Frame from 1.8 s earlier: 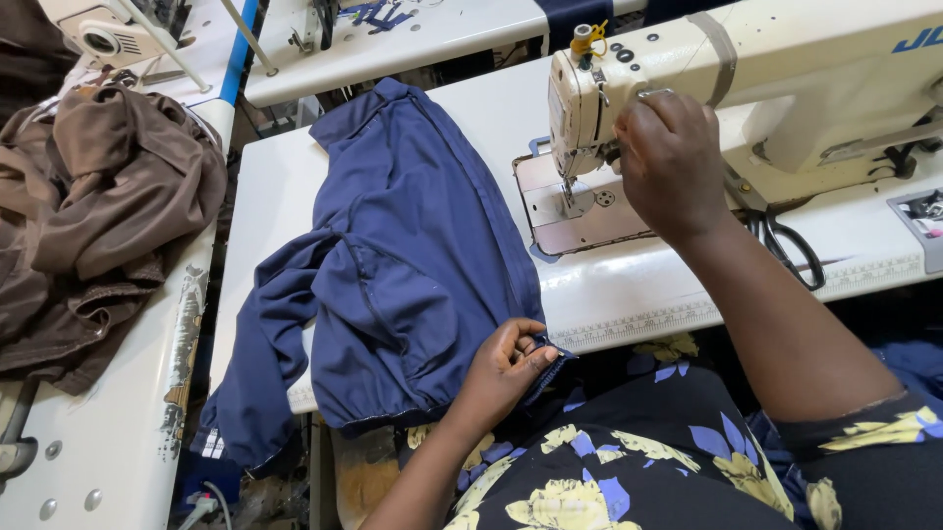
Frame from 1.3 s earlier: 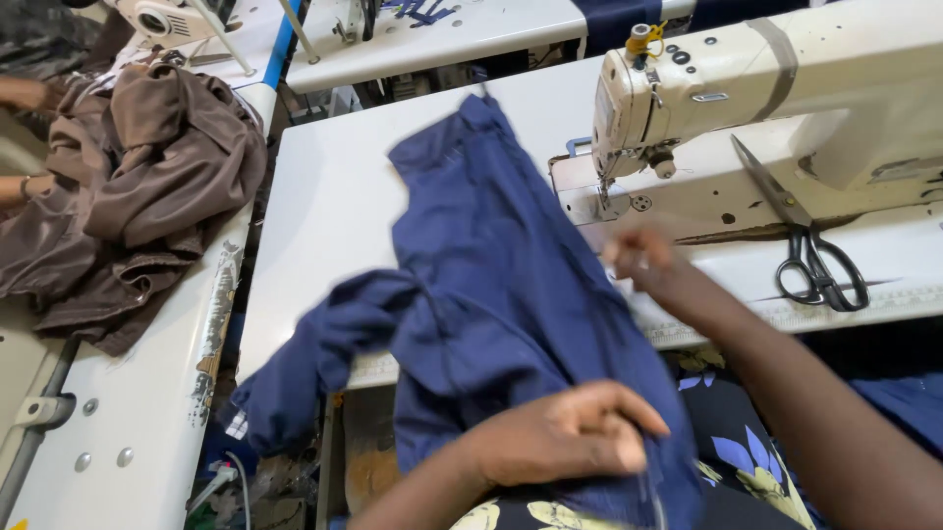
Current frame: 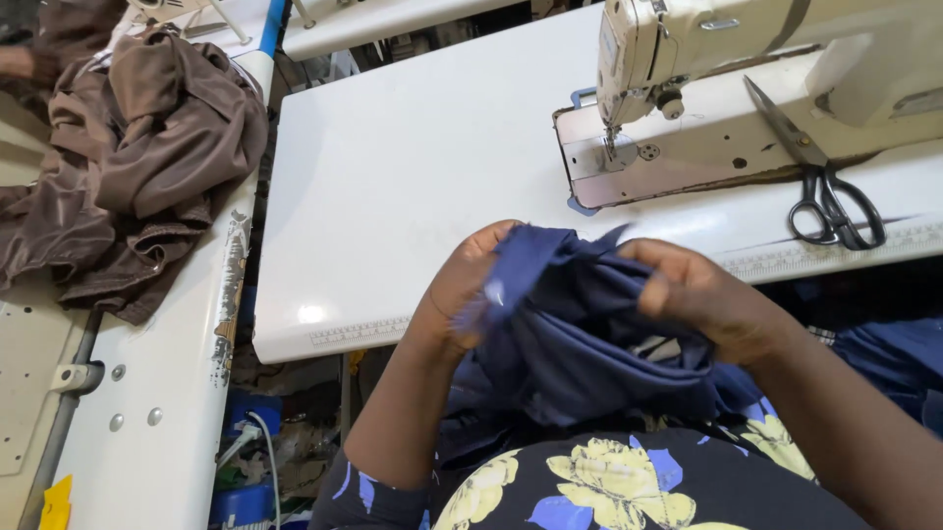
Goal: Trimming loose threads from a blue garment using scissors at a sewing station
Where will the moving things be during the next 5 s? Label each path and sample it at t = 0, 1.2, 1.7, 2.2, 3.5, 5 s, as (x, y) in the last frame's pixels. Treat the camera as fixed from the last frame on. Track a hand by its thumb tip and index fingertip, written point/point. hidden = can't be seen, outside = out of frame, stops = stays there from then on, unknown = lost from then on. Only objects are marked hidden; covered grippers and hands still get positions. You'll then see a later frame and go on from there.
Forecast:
navy blue zip jacket: (582, 339) (572, 335) (628, 342) (628, 379) (637, 369) (460, 304)
left hand: (536, 244)/(532, 251) (520, 222)/(532, 224) (588, 234)/(572, 274) (465, 105)/(486, 155) (645, 276)/(601, 286) (492, 170)/(464, 91)
right hand: (629, 300)/(602, 277) (612, 286)/(616, 314) (615, 226)/(599, 205) (633, 300)/(620, 298) (668, 243)/(665, 233) (573, 43)/(568, 80)

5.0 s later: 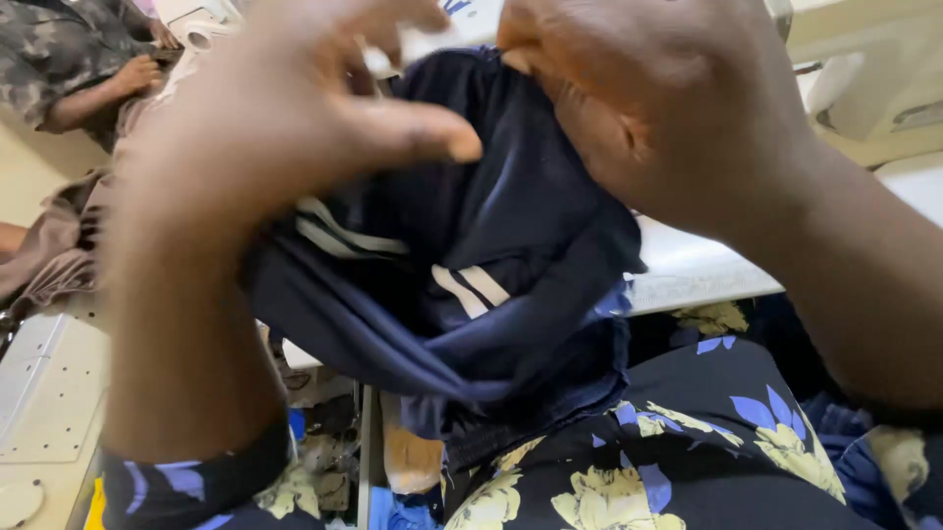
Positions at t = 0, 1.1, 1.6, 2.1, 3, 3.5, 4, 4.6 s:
navy blue zip jacket: (457, 265) (587, 367) (584, 374) (575, 349) (568, 335) (636, 332) (586, 357) (582, 352)
left hand: (486, 159)/(463, 95) (602, 311)/(603, 301) (601, 278)/(607, 299) (570, 239)/(568, 249) (582, 222)/(588, 198) (588, 280)/(609, 265) (602, 279)/(605, 278) (600, 252)/(597, 277)
right hand: (540, 51)/(538, 79) (616, 289)/(612, 280) (610, 305)/(604, 287) (604, 327)/(606, 321) (604, 261)/(611, 222) (711, 207)/(752, 237) (619, 285)/(601, 250) (615, 285)/(614, 268)

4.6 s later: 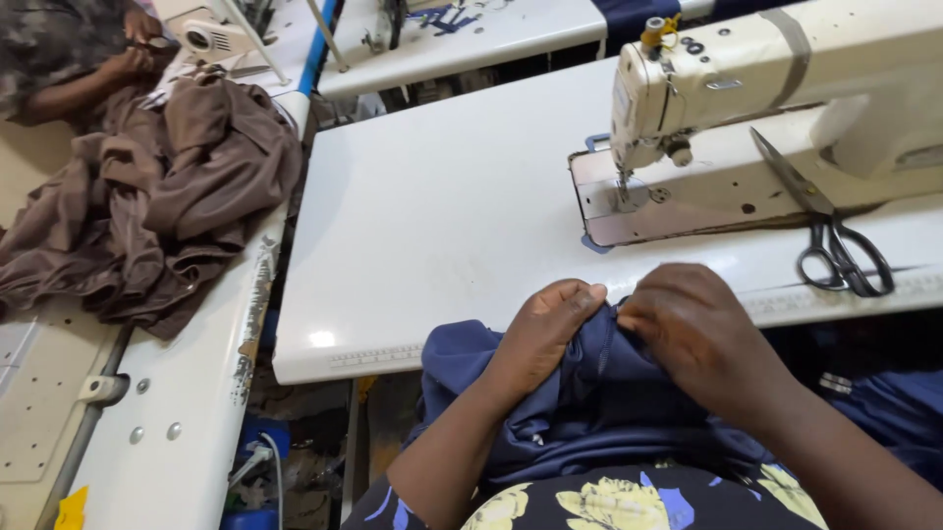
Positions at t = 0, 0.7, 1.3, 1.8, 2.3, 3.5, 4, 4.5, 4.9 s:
navy blue zip jacket: (589, 395) (611, 394) (580, 380) (488, 332) (450, 321) (532, 393) (537, 404) (525, 391) (566, 386)
left hand: (611, 293)/(605, 317) (620, 282)/(606, 312) (587, 235)/(579, 251) (408, 92)/(390, 99) (196, 40)/(135, 31) (575, 316)/(581, 316) (595, 327)/(590, 335) (469, 226)/(469, 237) (548, 351)/(539, 341)
right hand: (624, 327)/(624, 309) (636, 284)/(636, 281) (618, 345)/(609, 339) (566, 354)/(570, 344) (511, 359)/(518, 340) (604, 341)/(594, 302) (605, 323)/(601, 306) (638, 397)/(627, 404) (642, 290)/(614, 286)

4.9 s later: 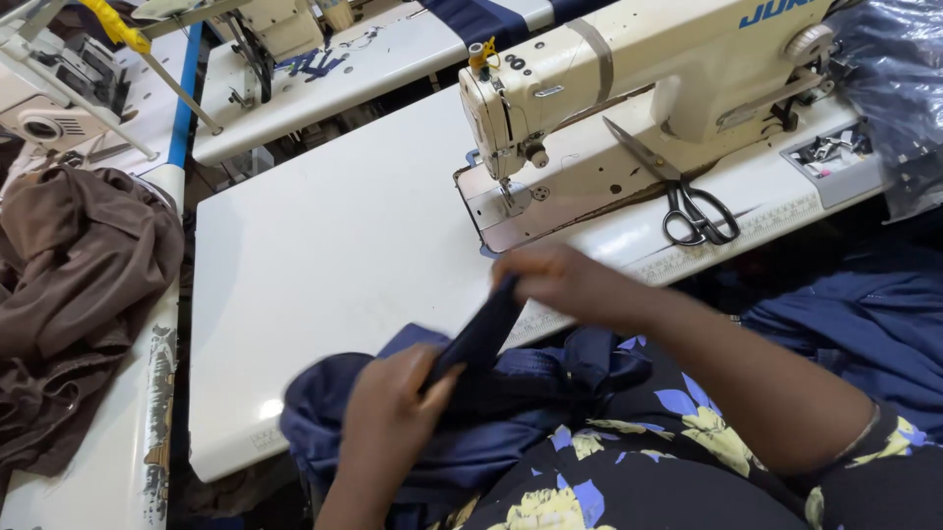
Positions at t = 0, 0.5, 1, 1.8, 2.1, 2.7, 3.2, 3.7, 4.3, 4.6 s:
navy blue zip jacket: (479, 405) (360, 400) (595, 406) (512, 384) (527, 372) (517, 385) (529, 374) (556, 364) (547, 411) (498, 350)
right hand: (524, 295)/(498, 297) (677, 293)/(650, 291) (840, 295)/(854, 266) (513, 329)/(508, 322) (527, 296)/(521, 297) (527, 320)/(506, 299) (560, 364)/(542, 363) (532, 400)/(547, 411) (538, 359)/(521, 354) (453, 273)/(453, 273)

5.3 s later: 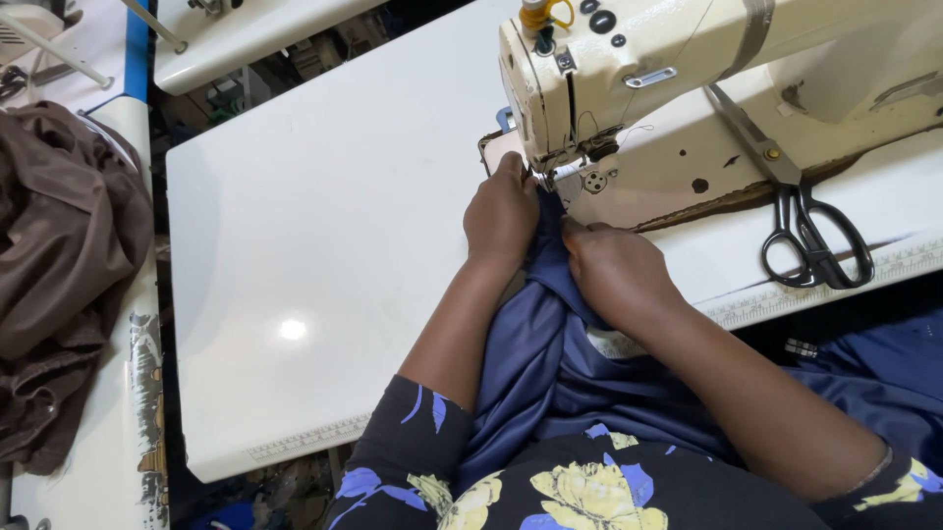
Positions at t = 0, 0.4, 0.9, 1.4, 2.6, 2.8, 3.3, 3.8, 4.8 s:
navy blue zip jacket: (553, 353) (554, 355) (566, 368) (564, 367) (559, 413) (557, 431) (511, 466) (530, 376) (546, 386)
left hand: (532, 182)/(522, 174) (532, 169)/(527, 149) (550, 243)/(557, 215) (543, 232)/(546, 201) (564, 460)/(567, 449) (496, 421)/(499, 413) (508, 417)/(505, 402) (494, 201)/(457, 208) (573, 281)/(583, 252)
right hand: (575, 248)/(566, 243) (574, 231)/(570, 227) (572, 233)/(568, 222) (565, 218)/(562, 215) (648, 480)/(613, 468) (667, 414)/(653, 392) (537, 350)/(530, 326) (615, 393)/(595, 371) (610, 393)/(594, 365)

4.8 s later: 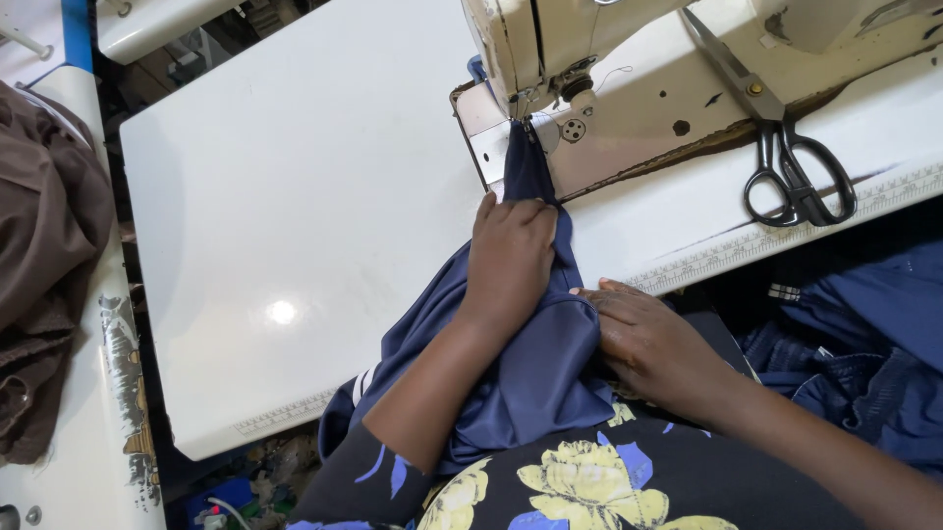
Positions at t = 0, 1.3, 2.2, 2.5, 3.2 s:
navy blue zip jacket: (523, 346) (514, 316) (453, 335) (415, 308) (383, 282)
left hand: (548, 238)/(557, 208) (526, 177)/(535, 154) (305, 313)/(284, 314) (316, 176)/(330, 184) (548, 219)/(552, 192)
right hand: (587, 348)/(570, 321) (585, 263)/(570, 236) (620, 327)/(597, 295) (586, 320)/(576, 308) (580, 320)/(574, 305)

